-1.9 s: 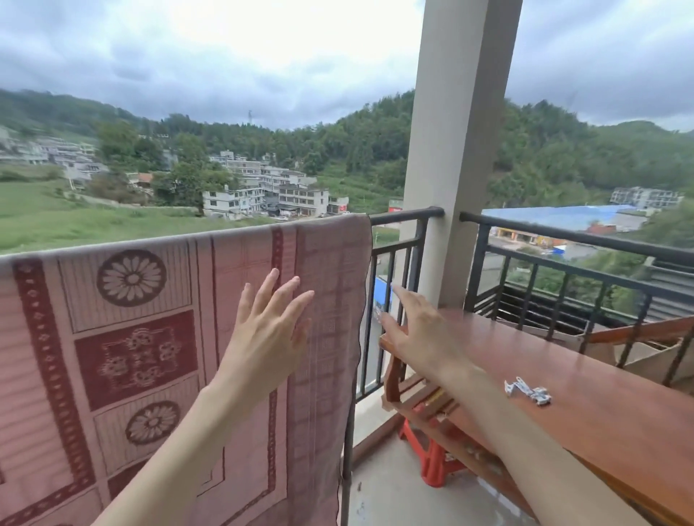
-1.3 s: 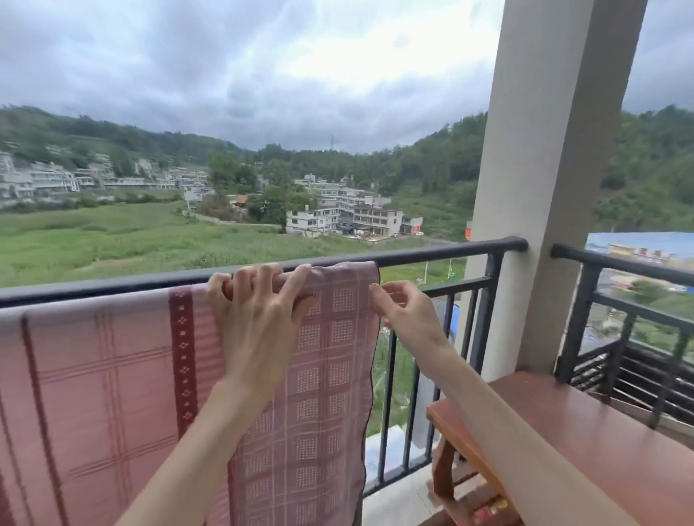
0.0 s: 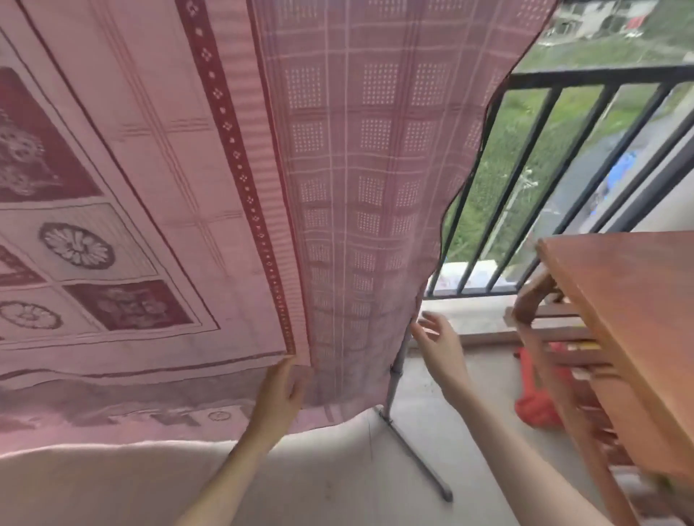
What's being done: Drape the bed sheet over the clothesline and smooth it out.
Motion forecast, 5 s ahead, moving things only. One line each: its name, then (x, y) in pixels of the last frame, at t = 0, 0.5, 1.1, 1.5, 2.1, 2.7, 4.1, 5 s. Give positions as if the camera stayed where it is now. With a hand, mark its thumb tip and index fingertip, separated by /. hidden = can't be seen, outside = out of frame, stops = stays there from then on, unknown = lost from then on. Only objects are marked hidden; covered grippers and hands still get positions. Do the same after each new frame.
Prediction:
pink patterned bed sheet: (228, 217) (228, 217) (297, 328) (305, 338) (311, 354) (327, 361) (319, 351) (323, 348)
left hand: (302, 381)/(301, 361) (271, 384)/(276, 387) (271, 374)/(272, 381) (278, 381)/(282, 391) (290, 395)/(294, 402) (314, 407)/(317, 408) (310, 400)/(306, 393) (308, 396)/(305, 395)
right hand: (411, 323)/(416, 314) (357, 375)/(357, 380) (363, 375)/(364, 381) (365, 386)/(366, 394) (376, 404)/(375, 412) (396, 408)/(395, 413) (392, 390)/(392, 393) (397, 392)/(395, 393)

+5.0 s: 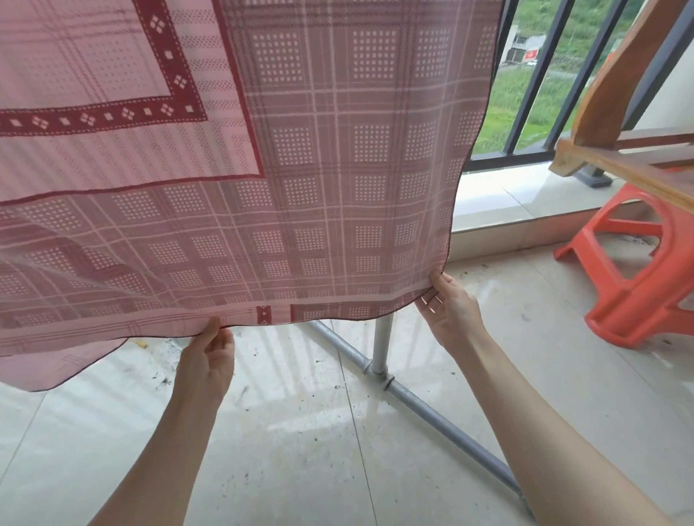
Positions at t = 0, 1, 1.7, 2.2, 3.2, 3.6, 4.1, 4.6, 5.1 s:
pink patterned bed sheet: (233, 163) (205, 160) outside outside outside outside outside outside (72, 200)
left hand: (218, 319)/(210, 313) (266, 328)/(263, 318) outside outside outside outside outside outside outside
right hand: (430, 270)/(428, 270) (427, 279)/(434, 275) (50, 418)/(55, 431) outside (63, 360)/(77, 355) (60, 328)/(55, 322) (48, 358)/(51, 354) (139, 356)/(144, 342) (273, 333)/(263, 332)

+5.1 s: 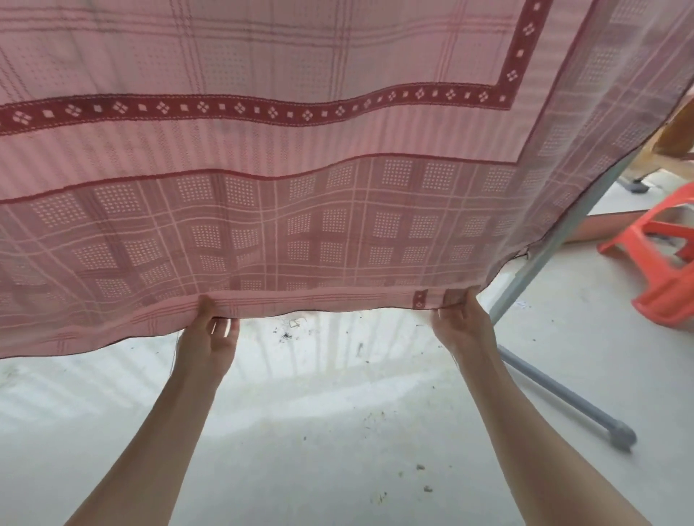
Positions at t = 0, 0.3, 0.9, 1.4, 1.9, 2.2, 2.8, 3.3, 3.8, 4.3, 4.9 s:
pink patterned bed sheet: (304, 157) (337, 149) (398, 152) (449, 156) (454, 157) (456, 158) (215, 149) (215, 149) (215, 149) outside outside
left hand: (216, 294)/(210, 291) (243, 289)/(253, 289) (412, 284)/(414, 282) (505, 277)/(504, 276) (540, 283)/(543, 282) (544, 281)/(543, 281) (556, 288)/(549, 296) (310, 385)/(292, 350) outside outside outside
right hand: (460, 283)/(456, 281) (491, 269)/(473, 277) (527, 279)/(526, 281) (576, 256)/(567, 260) (542, 251)/(533, 249) (556, 249)/(558, 253) (574, 286)/(566, 284) (373, 374)/(354, 335) outside outside outside

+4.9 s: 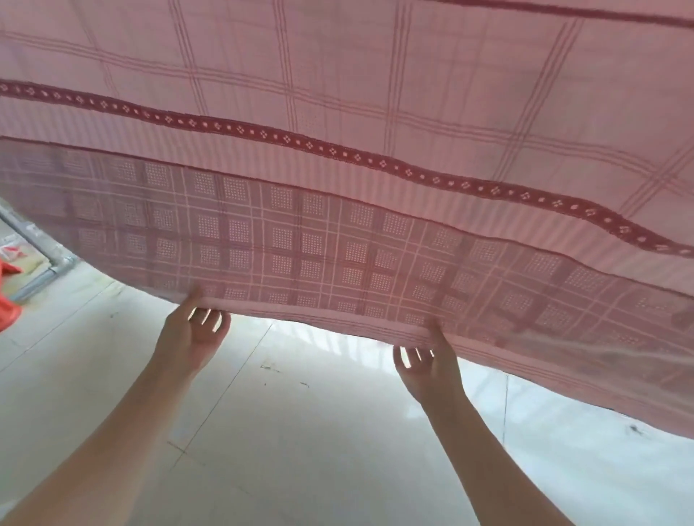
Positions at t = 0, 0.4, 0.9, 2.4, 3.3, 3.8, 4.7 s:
pink patterned bed sheet: (369, 179) (307, 186) (310, 195) (331, 204) (340, 212) (316, 202) (316, 202)
left hand: (209, 288)/(206, 287) (197, 230)/(192, 234) (213, 248)/(211, 252) (207, 268)/(202, 263) (256, 287)/(259, 281) (254, 313)/(256, 315) (14, 258)/(23, 238)
right hand: (423, 317)/(424, 319) (329, 285)/(326, 287) (339, 291)/(333, 291) (366, 305)/(367, 299) (383, 322)/(382, 315) (310, 349)/(311, 344) (50, 255)/(75, 235)

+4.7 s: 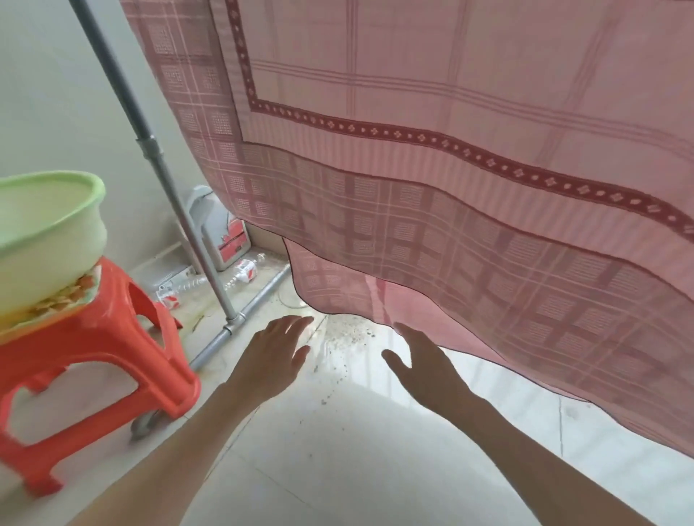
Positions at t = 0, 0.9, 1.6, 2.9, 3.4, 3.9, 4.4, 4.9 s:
pink patterned bed sheet: (455, 174) (369, 162) (398, 152) (371, 189) (386, 186) (415, 187) (448, 193) (496, 203)
left hand: (306, 343)/(309, 312) (219, 179)/(218, 173) (241, 226)/(248, 230) (225, 248)/(225, 250) (242, 255)/(253, 254) (250, 255)/(248, 252) (369, 292)/(384, 291) (356, 286)/(354, 286)
right hand: (384, 347)/(394, 315) (357, 248)/(353, 245) (350, 257)/(351, 254) (309, 282)/(307, 281) (314, 295)/(315, 292) (413, 307)/(406, 305) (408, 331)/(411, 323) (516, 352)/(504, 339)

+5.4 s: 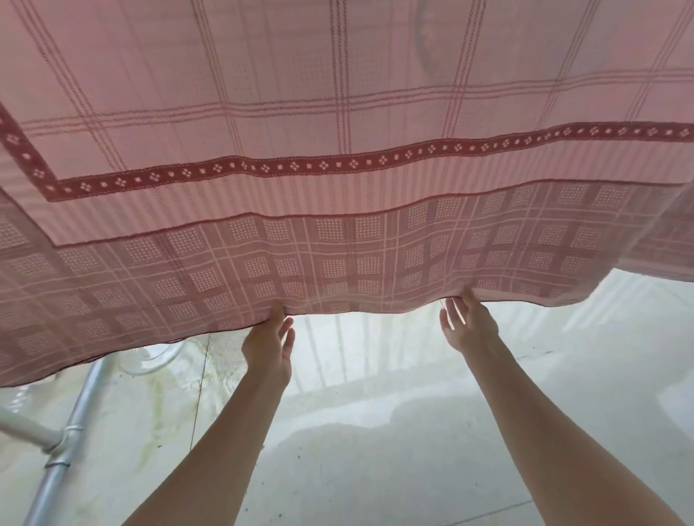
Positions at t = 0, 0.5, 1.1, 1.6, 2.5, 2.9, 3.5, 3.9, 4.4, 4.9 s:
pink patterned bed sheet: (331, 163) outside outside outside hidden hidden hidden hidden hidden hidden
left hand: (284, 303)/(283, 306) (290, 365)/(274, 349) unknown
right hand: (454, 286)/(455, 288) (393, 357)/(402, 351) unknown

